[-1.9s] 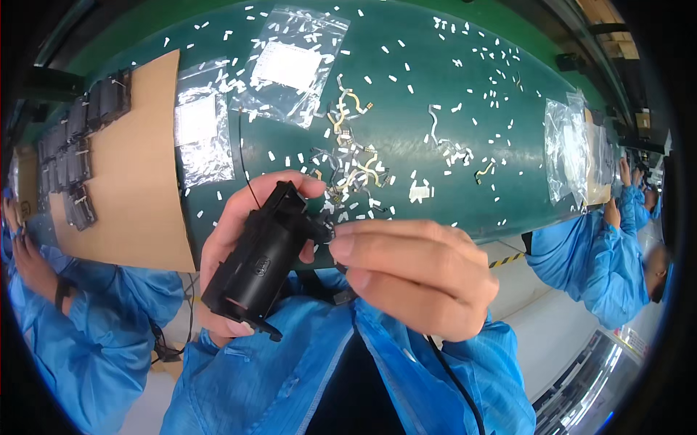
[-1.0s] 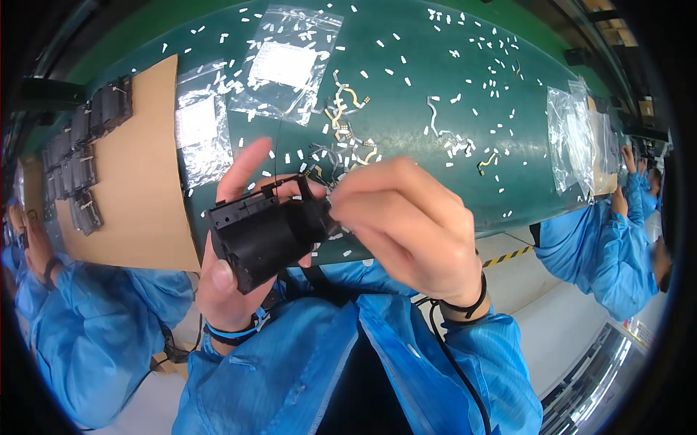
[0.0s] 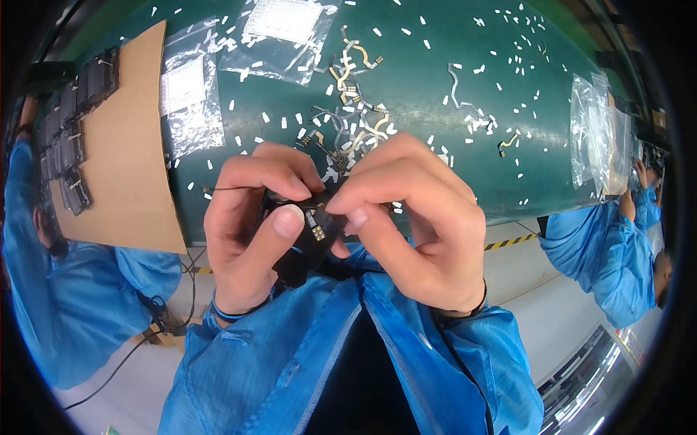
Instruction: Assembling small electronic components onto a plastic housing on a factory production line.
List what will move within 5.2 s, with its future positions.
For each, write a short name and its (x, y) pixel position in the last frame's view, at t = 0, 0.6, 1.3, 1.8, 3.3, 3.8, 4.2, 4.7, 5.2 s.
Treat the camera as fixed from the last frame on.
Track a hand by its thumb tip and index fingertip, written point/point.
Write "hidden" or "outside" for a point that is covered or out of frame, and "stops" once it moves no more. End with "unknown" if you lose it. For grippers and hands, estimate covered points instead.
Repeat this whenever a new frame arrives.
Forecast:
black plastic housing: (305, 237) (314, 238) (331, 207) (331, 210) (312, 155) (303, 154) (294, 153) (326, 166) (331, 152)
gray and gold flex cable: (316, 223) (325, 217) (318, 223) (314, 224) (342, 185) (343, 176) (351, 168) (345, 200) (327, 184)
left hand: (292, 216)/(290, 184) (302, 214)/(296, 183) (310, 237)/(300, 205) (308, 238)/(302, 206) (312, 213)/(303, 200) (311, 213)/(305, 203) (317, 201)/(318, 192) (322, 213)/(315, 200) (311, 197)/(306, 180)
right hand: (358, 212)/(345, 204) (361, 226)/(341, 209) (340, 227)/(342, 226) (336, 236)/(341, 234) (355, 195)/(353, 191) (352, 203)/(360, 183) (353, 194)/(357, 182) (362, 205)/(366, 185) (366, 205)/(350, 169)

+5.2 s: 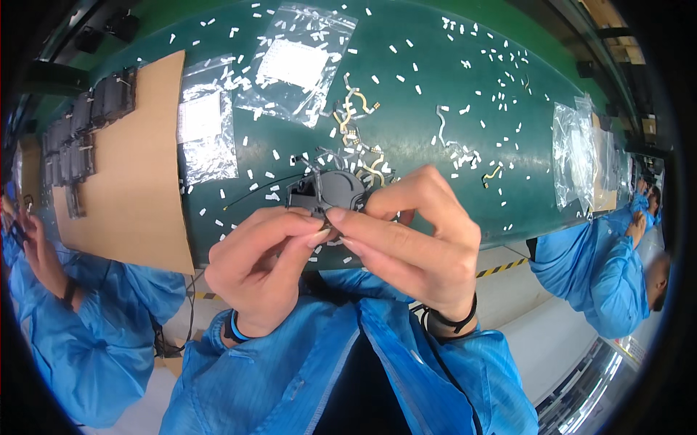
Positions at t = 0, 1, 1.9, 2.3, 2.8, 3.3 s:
black plastic housing: (330, 196) outside hidden hidden (564, 35) (564, 35)
gray and gold flex cable: (441, 126) (441, 126) (360, 225) (316, 225) (326, 231) (335, 236)
left hand: (312, 233)/(309, 219) (277, 245)/(282, 240) (340, 224)/(345, 201) (316, 232)/(316, 222) (301, 215)/(305, 212) (319, 223)/(319, 213)
right hand: (359, 240)/(346, 211) (457, 4)/outside (371, 252)/(379, 246) (348, 244)/(357, 226) (350, 251)/(359, 238) (359, 242)/(361, 233)

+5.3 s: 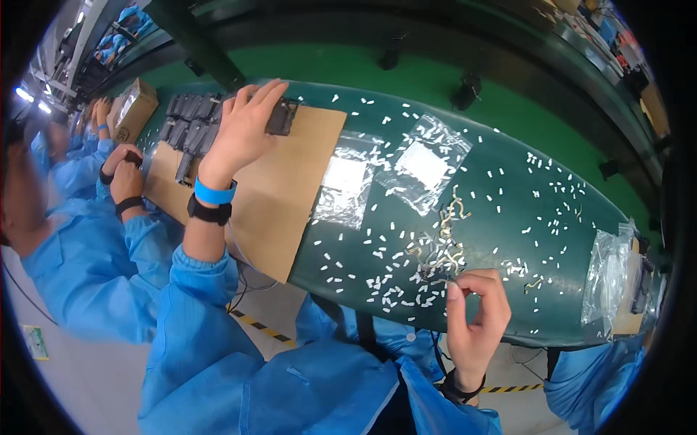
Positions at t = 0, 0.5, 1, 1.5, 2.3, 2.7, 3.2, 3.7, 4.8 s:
black plastic housing: (279, 116) (357, 277) (379, 286) (381, 281) (396, 264) (396, 269) (399, 278) (395, 301) (401, 305)
gray and gold flex cable: (444, 283) (434, 280) (425, 282) (437, 277) (427, 277) (419, 282) (425, 279) (425, 298) (423, 298)
left hand: (268, 134)/(284, 88) (353, 280)/(353, 223) (384, 327)/(380, 227) (366, 300)/(405, 233) (362, 258)/(391, 201) (358, 256)/(403, 212) (362, 261)/(410, 233) (400, 303)/(424, 269) (411, 301)/(396, 269)
right hand: (453, 288)/(460, 286) (445, 317)/(455, 312) (429, 314)/(437, 317) (453, 283)/(460, 273) (423, 296)/(438, 257) (428, 287)/(431, 271) (432, 287)/(434, 262) (433, 299)/(436, 282) (426, 308)/(439, 291)

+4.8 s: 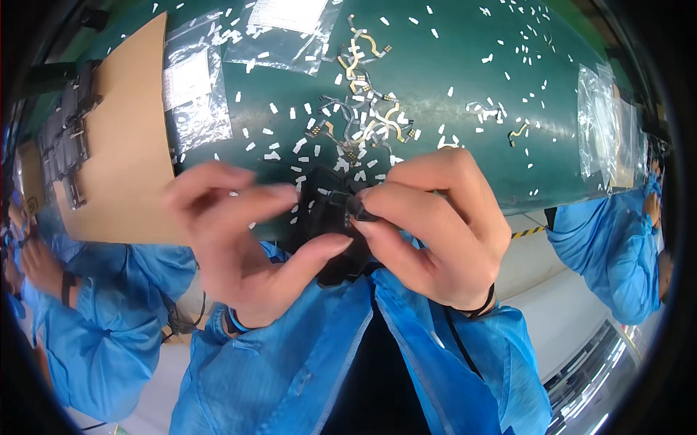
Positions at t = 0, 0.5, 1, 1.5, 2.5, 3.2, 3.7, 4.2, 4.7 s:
black plastic housing: (330, 223) (345, 204) (349, 211) (358, 216) (359, 190) (365, 198) (358, 202) (303, 155) (342, 179)
gray and gold flex cable: (351, 212) (359, 210) (359, 227) (360, 233) (360, 203) (362, 213) (372, 226) (367, 165) (373, 180)
left hand: (329, 229)/(275, 191) (323, 216)/(300, 187) (319, 230)/(314, 207) (325, 244)/(321, 221) (323, 218)/(305, 200) (325, 214)/(318, 187) (324, 241)/(310, 209) (324, 223)/(324, 201) (341, 234)/(327, 214)
right hand: (365, 221)/(370, 195) (364, 227)/(363, 219) (362, 239)/(357, 240) (369, 247)/(371, 255) (359, 220)/(366, 226) (364, 229)/(361, 239) (361, 238)/(361, 254) (370, 206)/(374, 186) (397, 234)/(390, 211)

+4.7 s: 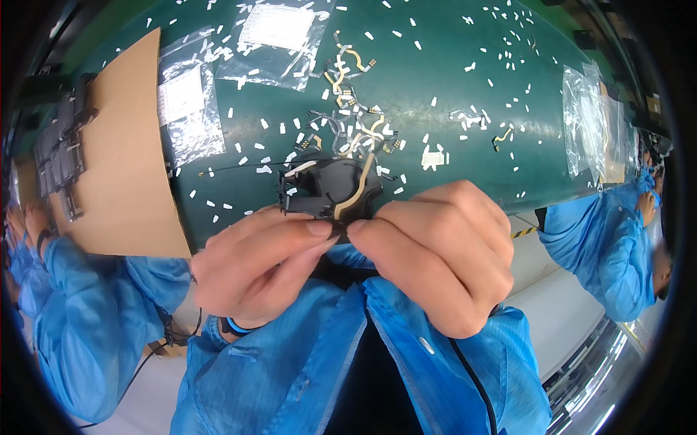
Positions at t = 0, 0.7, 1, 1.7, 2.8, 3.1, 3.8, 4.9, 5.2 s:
black plastic housing: (329, 189) (323, 181) (304, 171) (320, 186) (307, 195) (294, 186) (298, 166) outside outside
gray and gold flex cable: (358, 189) (350, 181) (353, 173) (355, 201) (308, 229) (294, 218) (273, 177) hidden hidden
left hand: (331, 241)/(315, 222) (330, 227)/(314, 213) (325, 218)/(328, 209) (306, 225)/(292, 211) (297, 225)/(282, 212) (290, 221)/(274, 208) (244, 180)/(252, 160) unknown
right hand: (383, 240)/(373, 217) (378, 215)/(373, 202) (361, 207)/(366, 188) (355, 233)/(336, 209) (349, 235)/(339, 219) (338, 244)/(321, 216) (322, 176)/(309, 118) outside (521, 71)/(516, 65)

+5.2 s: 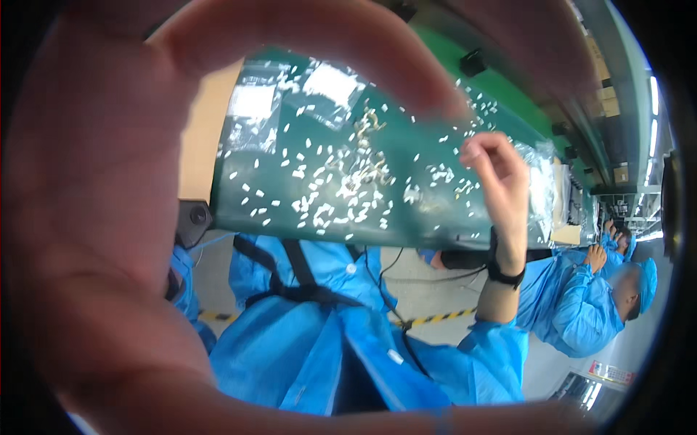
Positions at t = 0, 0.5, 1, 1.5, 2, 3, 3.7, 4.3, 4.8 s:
black plastic housing: (138, 77) (138, 77) (138, 77) (138, 77) (138, 77) (138, 77) (138, 77) (165, 88) (283, 225)
gray and gold flex cable: hidden hidden hidden (361, 222) (346, 221) (371, 217) hidden hidden (367, 233)
right hand: (469, 156)/(467, 154) (484, 225)/(488, 217) (448, 202)/(450, 207) (368, 230)/(369, 215) (354, 228)/(361, 224) (373, 222)/(372, 228) (391, 209)/(392, 202) (329, 234)/(327, 229) (396, 217)/(402, 216)

